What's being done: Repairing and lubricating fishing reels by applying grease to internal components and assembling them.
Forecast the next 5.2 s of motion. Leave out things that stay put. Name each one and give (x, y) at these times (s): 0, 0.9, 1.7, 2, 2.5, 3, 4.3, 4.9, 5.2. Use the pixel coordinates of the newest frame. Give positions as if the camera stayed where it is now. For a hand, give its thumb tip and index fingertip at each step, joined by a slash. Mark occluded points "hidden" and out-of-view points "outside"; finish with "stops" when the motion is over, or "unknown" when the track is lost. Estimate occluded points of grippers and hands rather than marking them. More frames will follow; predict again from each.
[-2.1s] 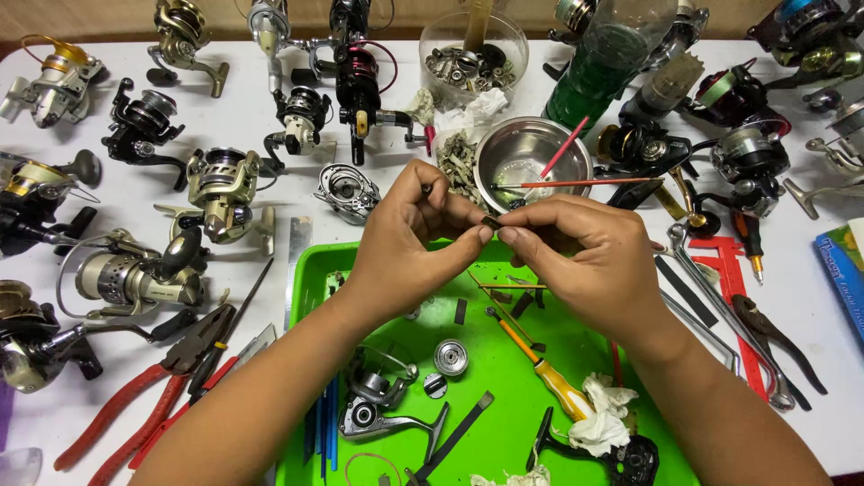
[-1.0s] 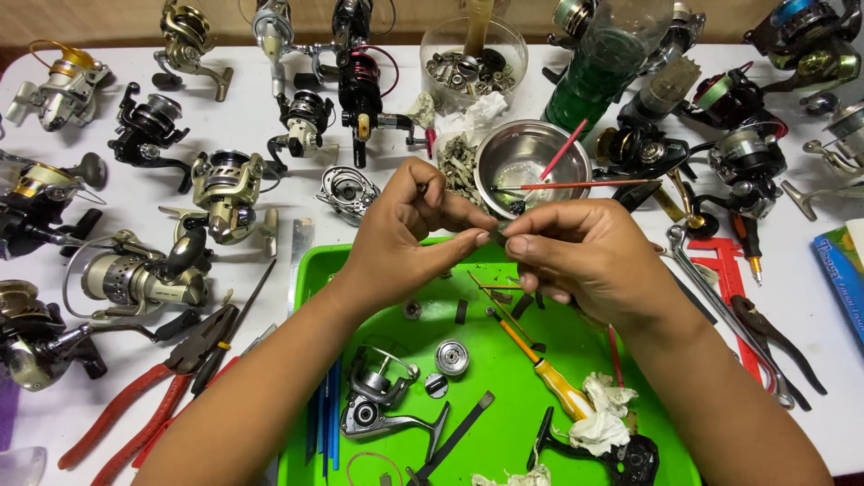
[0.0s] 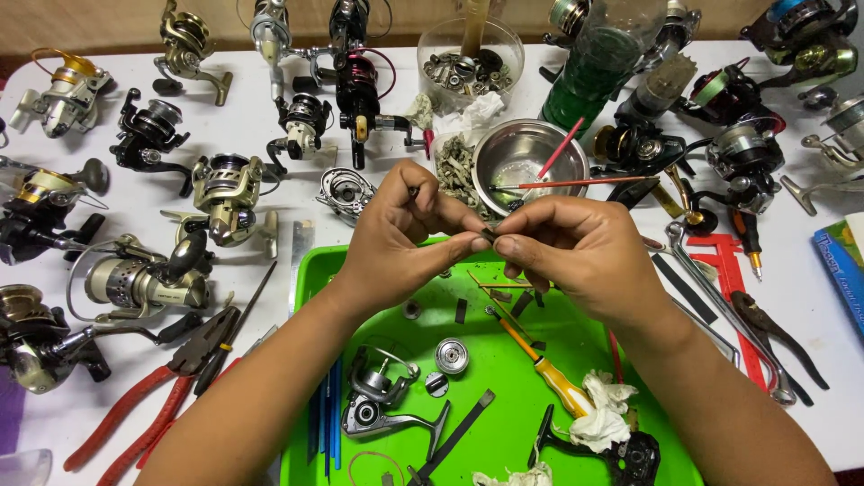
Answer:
small dark sandpaper piece: (489, 235) (489, 240) (488, 247) (488, 250) (490, 241) (499, 228) (500, 221) (495, 237) (497, 243)
tiny metal reel part: hidden hidden hidden hidden hidden hidden (487, 220) (489, 236) (491, 242)
left hand: (475, 239)/(426, 213) (480, 245)/(427, 217) (476, 251)/(425, 218) (486, 260)/(431, 223) (486, 250)/(435, 218) (482, 236)/(427, 214) (486, 236)/(487, 195) (489, 252)/(461, 196) (494, 258)/(462, 193)
right hand: (502, 247)/(500, 235) (495, 255)/(491, 239) (487, 267)/(481, 254) (499, 270)/(484, 259) (500, 251)/(497, 243) (515, 239)/(509, 233) (520, 228)/(518, 218) (512, 243)/(506, 234) (516, 250)/(509, 245)

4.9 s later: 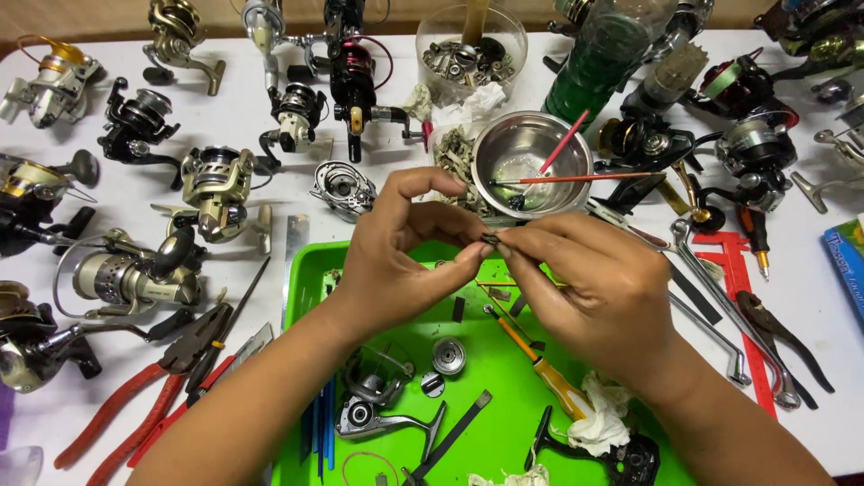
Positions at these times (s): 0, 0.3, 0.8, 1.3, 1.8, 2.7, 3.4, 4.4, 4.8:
long metal tweezers: (581, 259) (588, 267) (601, 240) (584, 248) (585, 252) (578, 257) (583, 265) (587, 267) (594, 268)
left hand: (485, 253)/(456, 195) (490, 260)/(457, 192) (486, 257)/(454, 186) (483, 255)/(447, 183) (485, 258)/(441, 183) (486, 259)/(444, 180) (482, 260)/(443, 180) (488, 262)/(448, 176) (489, 262)/(447, 175)

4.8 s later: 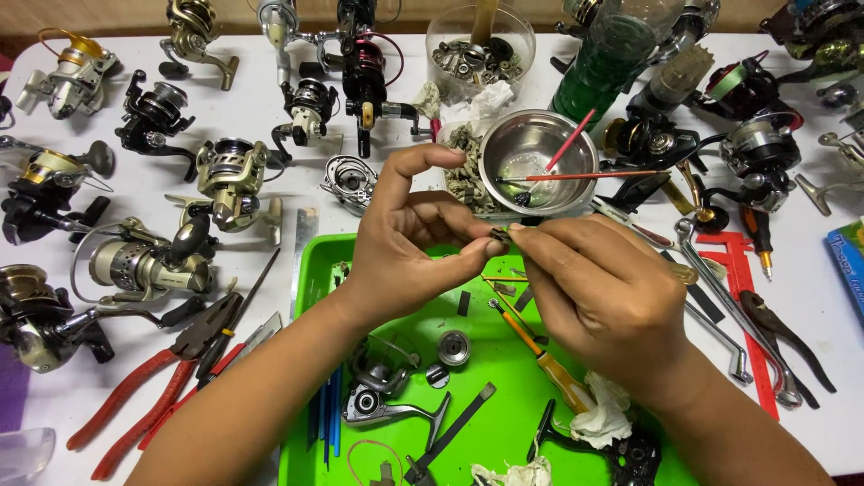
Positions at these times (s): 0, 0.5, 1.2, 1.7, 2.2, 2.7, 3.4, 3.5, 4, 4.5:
long metal tweezers: (599, 257) (597, 259) (595, 261) (617, 257) (615, 254) (616, 262) (619, 247) (623, 246) (629, 248) (615, 248)
left hand: (497, 251)/(458, 166) (495, 256)/(466, 171) (494, 257)/(467, 173) (485, 247)/(446, 162) (489, 252)/(451, 165) (492, 257)/(457, 171) (488, 250)/(450, 146) stops

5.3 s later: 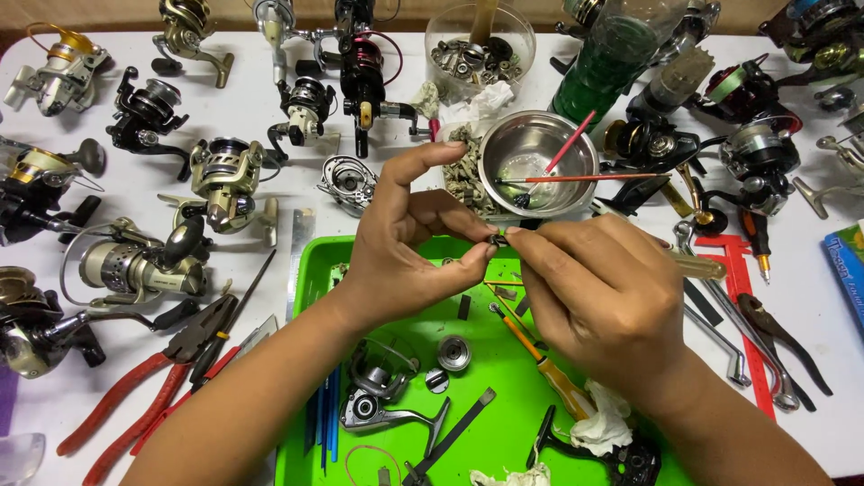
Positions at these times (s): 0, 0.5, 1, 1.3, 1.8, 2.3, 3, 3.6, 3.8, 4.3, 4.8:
small dark sandpaper piece: (498, 240) (506, 230) (502, 227) (528, 207) (523, 211) (515, 212) (497, 229) (504, 233) stops
long metal tweezers: (612, 257) (617, 250) hidden hidden hidden hidden (609, 218) (600, 233) (595, 235) (594, 241) (602, 241)
left hand: (492, 254)/(457, 156) (485, 249)/(442, 157) (488, 237)/(491, 232) (491, 225)/(505, 211) (491, 227)/(493, 214) (492, 224)/(502, 204) (492, 240)/(463, 141) (498, 244)/(459, 144) (499, 242)/(462, 143) (502, 245)/(473, 148) (500, 243)/(462, 143)
right hand: (525, 246)/(515, 237) (532, 239)/(521, 224) (526, 244)/(514, 230) (538, 223)/(530, 205) (532, 225)/(524, 208) (526, 226)/(519, 212) (524, 228)/(508, 223) (527, 229)/(518, 228) (524, 228)/(515, 226) (523, 228)/(511, 228) (527, 232)/(515, 234)

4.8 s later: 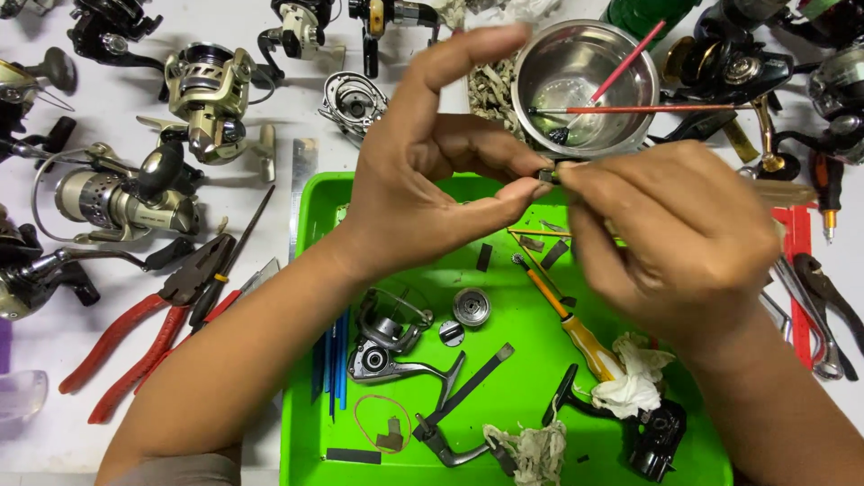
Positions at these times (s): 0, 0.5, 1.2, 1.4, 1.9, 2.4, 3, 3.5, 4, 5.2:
small dark sandpaper piece: (551, 175) (552, 172) (550, 183) (559, 176) (548, 177) (551, 183) (556, 180) (557, 177) (554, 182) (536, 312)
long metal tweezers: (683, 186) (673, 185) (670, 193) (682, 189) (668, 188) (670, 195) (673, 194) (676, 191) (674, 196) (572, 336)
left hand: (542, 185)/(505, 44) (548, 183)/(488, 22) (544, 196)/(507, 36) (541, 181)/(465, 21) (552, 193)/(491, 23) (548, 199)/(499, 25) (549, 195)/(498, 27) (549, 189)/(489, 17) (549, 200)/(497, 28) (518, 128)/(514, 103)
right hand: (580, 172)/(565, 174) (572, 161)/(569, 163) (574, 170)/(563, 172) (577, 166)/(572, 173) (570, 167)/(563, 165) (575, 169)/(564, 171) (573, 169)/(565, 172) (580, 163)/(574, 168) (581, 172)/(573, 171) (553, 342)/(582, 349)

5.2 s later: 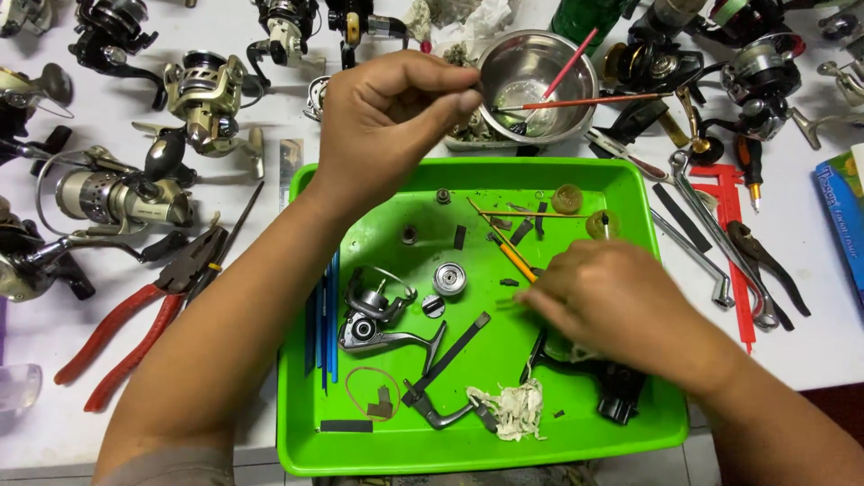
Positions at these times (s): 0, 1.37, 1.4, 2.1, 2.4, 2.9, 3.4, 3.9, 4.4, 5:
round silver and black drag knob: (433, 306) (433, 306) (433, 306) (433, 306) (433, 306) (433, 306) (439, 297) (448, 285) (517, 199) hidden
left hand: (473, 101)/(469, 81) (409, 181)/(426, 163) (408, 180)/(423, 166) (406, 133)/(441, 99) (397, 167)/(420, 146) (423, 282)/(414, 278) (417, 298)/(412, 308) (443, 280)/(445, 281) (513, 188)/(515, 208) (514, 103)/(526, 81)
right hand: (522, 301)/(549, 307) (538, 231)/(555, 212) (538, 231)/(550, 207) (534, 246)/(526, 228) (555, 212)/(556, 223) (558, 217)/(553, 194) (590, 221)/(586, 206) (599, 210)/(597, 191) (554, 198)/(536, 186) (492, 253)/(477, 251)

